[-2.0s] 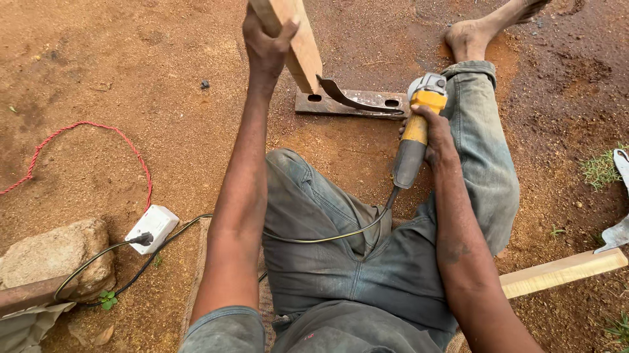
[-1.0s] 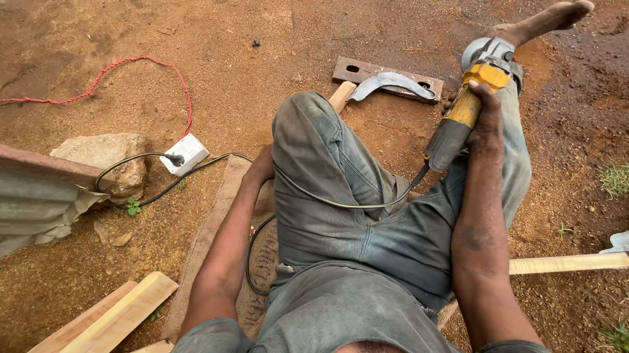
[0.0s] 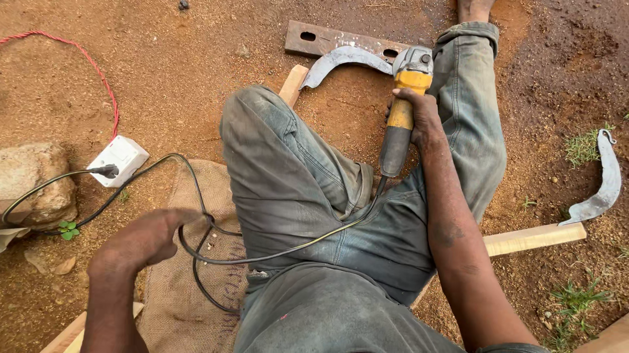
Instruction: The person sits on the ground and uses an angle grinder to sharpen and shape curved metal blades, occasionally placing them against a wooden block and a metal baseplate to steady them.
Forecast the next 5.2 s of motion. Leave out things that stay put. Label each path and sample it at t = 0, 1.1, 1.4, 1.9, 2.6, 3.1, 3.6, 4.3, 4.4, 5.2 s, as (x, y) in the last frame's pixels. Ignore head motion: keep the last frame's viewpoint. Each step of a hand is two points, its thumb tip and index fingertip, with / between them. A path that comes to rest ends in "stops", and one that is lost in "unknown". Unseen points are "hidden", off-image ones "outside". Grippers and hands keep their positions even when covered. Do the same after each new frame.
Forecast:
yellow and grey angle grinder: (402, 111) (401, 89) (407, 95) (400, 88) (401, 90) (402, 92) (411, 96) (413, 95) (416, 97) (410, 96)
left hand: (171, 241)/(209, 213) (398, 101)/(401, 128) (401, 103)/(403, 130) (400, 99)/(404, 128) (401, 101)/(408, 132) (400, 102)/(404, 130) (406, 101)/(411, 131) (410, 101)/(411, 131) (412, 103)/(411, 131) (406, 101)/(409, 128)
right hand: (397, 92)/(396, 92) (392, 82)/(395, 81) (394, 82)/(397, 82) (390, 78)/(394, 80) (391, 83)/(394, 84) (387, 79)/(391, 80) (397, 79)/(399, 82) (401, 81)/(404, 82) (404, 81)/(407, 83) (396, 83)/(399, 85)

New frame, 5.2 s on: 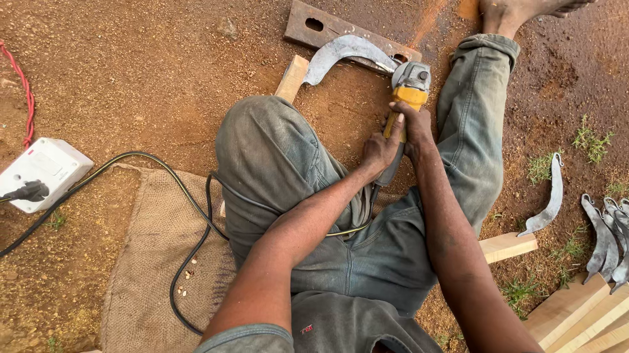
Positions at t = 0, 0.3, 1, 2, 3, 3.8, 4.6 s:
yellow and grey angle grinder: (401, 119) (402, 117) (397, 111) (397, 105) (398, 104) (387, 102) (370, 104)
left hand: (396, 123)/(391, 149) (396, 123)/(391, 149) (395, 120)/(391, 147) (395, 113)/(395, 139) (395, 111)/(395, 139) (387, 110)/(387, 137) (374, 110)/(382, 135)
right hand: (393, 104)/(392, 104) (395, 104)/(395, 104) (389, 101)/(390, 99) (388, 94)/(391, 93) (388, 93)/(389, 92) (378, 93)/(379, 89) (362, 97)/(363, 91)

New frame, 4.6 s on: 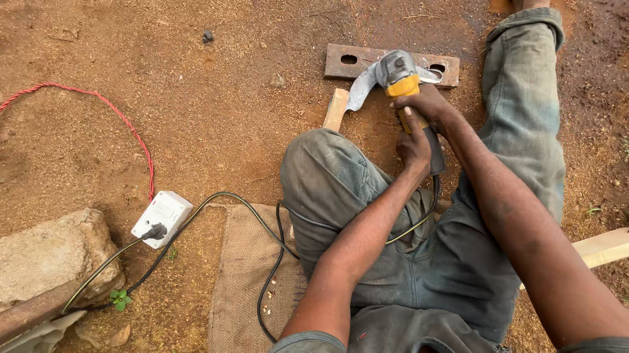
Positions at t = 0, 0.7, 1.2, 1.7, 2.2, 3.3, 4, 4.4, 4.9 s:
yellow and grey angle grinder: (409, 108) (403, 111) (402, 113) (405, 111) (397, 112) (408, 110) (408, 113) (416, 111) (421, 111)
left hand: (412, 113)/(429, 134) (405, 115)/(424, 135) (404, 116)/(422, 134) (404, 117)/(417, 136) (399, 117)/(416, 131) (409, 115)/(410, 137) (412, 117)/(412, 144) (419, 118)/(420, 144) (422, 117)/(422, 145)
right hand: (399, 104)/(401, 98) (390, 112)/(394, 105) (389, 115)/(392, 104) (388, 115)/(391, 108) (382, 115)/(383, 105) (391, 108)/(389, 102) (400, 105)/(399, 101) (407, 104)/(408, 101) (411, 102)/(413, 97)

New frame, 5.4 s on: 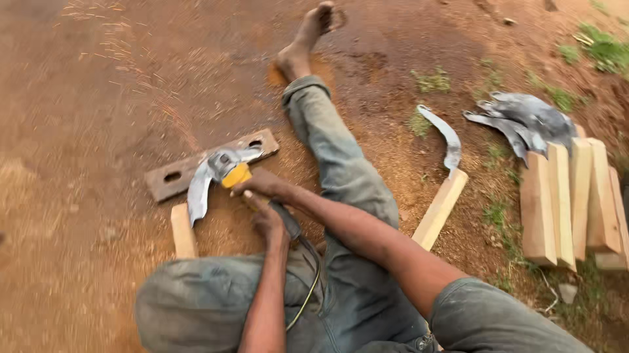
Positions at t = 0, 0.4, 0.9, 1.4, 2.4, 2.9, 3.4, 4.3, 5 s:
yellow and grey angle grinder: (248, 188) (260, 176) (261, 177) (269, 184) (330, 163) (343, 163) (347, 165) (330, 153) (296, 172)
curved blade with long wooden handle: (182, 225) (182, 225) (182, 225) (182, 225) (182, 225) (183, 213) (163, 218) (119, 161) (174, 242)
left hand: (251, 195)/(274, 203) (262, 179)/(282, 192) (260, 182)/(279, 192) (272, 190)/(284, 210) (171, 185)/(171, 198) (162, 241)/(163, 246) (172, 240)/(157, 233) (127, 205)/(101, 175) (138, 275)/(137, 262)
right hand: (239, 195)/(242, 191) (248, 177)/(254, 176) (251, 178)/(263, 177) (259, 181)/(261, 179) (322, 163)/(314, 150) (341, 154)/(328, 140) (346, 157)/(333, 140) (328, 139)/(320, 139) (290, 162)/(280, 152)

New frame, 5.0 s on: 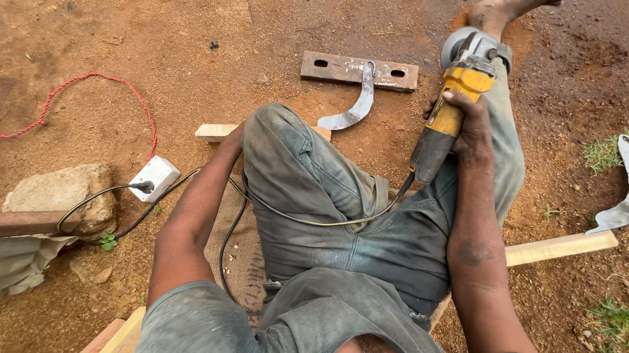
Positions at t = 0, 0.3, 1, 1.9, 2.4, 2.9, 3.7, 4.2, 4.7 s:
yellow and grey angle grinder: (450, 112) (421, 100) (384, 70) (386, 70) (390, 71) (391, 77) (391, 85) (389, 92) (393, 94)
curved blade with long wooden handle: (318, 133) (314, 107) stops
left hand: (288, 141)/(290, 134) (239, 67)/(238, 62) (392, 81)/(397, 102) (391, 80)/(404, 99) (395, 83)/(404, 102) (398, 88)/(407, 110) (396, 94)/(410, 113) (395, 99)/(407, 116) (397, 105)/(408, 127)
right hand: (450, 95)/(445, 86) (409, 88)/(410, 83) (370, 70)/(372, 62) (372, 72)/(378, 67) (373, 71)/(379, 66) (375, 78)/(381, 74) (375, 85)/(381, 81) (374, 90)/(380, 85) (374, 97)/(380, 93)

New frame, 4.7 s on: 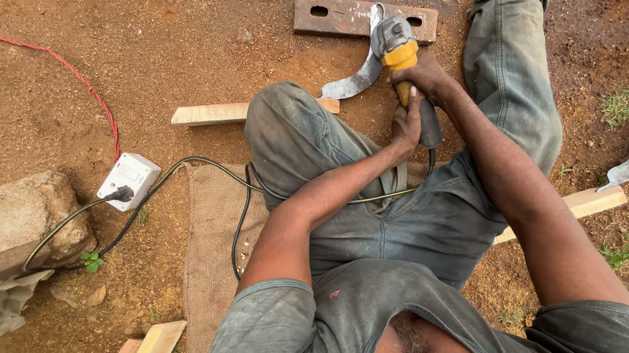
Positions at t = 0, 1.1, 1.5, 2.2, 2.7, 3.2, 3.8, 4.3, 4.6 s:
yellow and grey angle grinder: (407, 78) (391, 98) (383, 100) (394, 104) (388, 99) (397, 97) (440, 88) (421, 103) (415, 108)
left hand: (413, 94)/(418, 112) (401, 108)/(409, 127) (393, 113)/(402, 128) (402, 112)/(407, 136) (397, 111)/(400, 131) (406, 109)/(406, 132) (451, 110)/(417, 105) (432, 122)/(397, 108) (431, 127)/(394, 113)
right hand: (389, 85)/(392, 76) (380, 100)/(385, 90) (374, 106)/(381, 97) (376, 107)/(381, 97) (372, 106)/(376, 96) (381, 99)/(385, 89) (446, 69)/(424, 70) (420, 83)/(411, 84) (416, 88)/(401, 93)

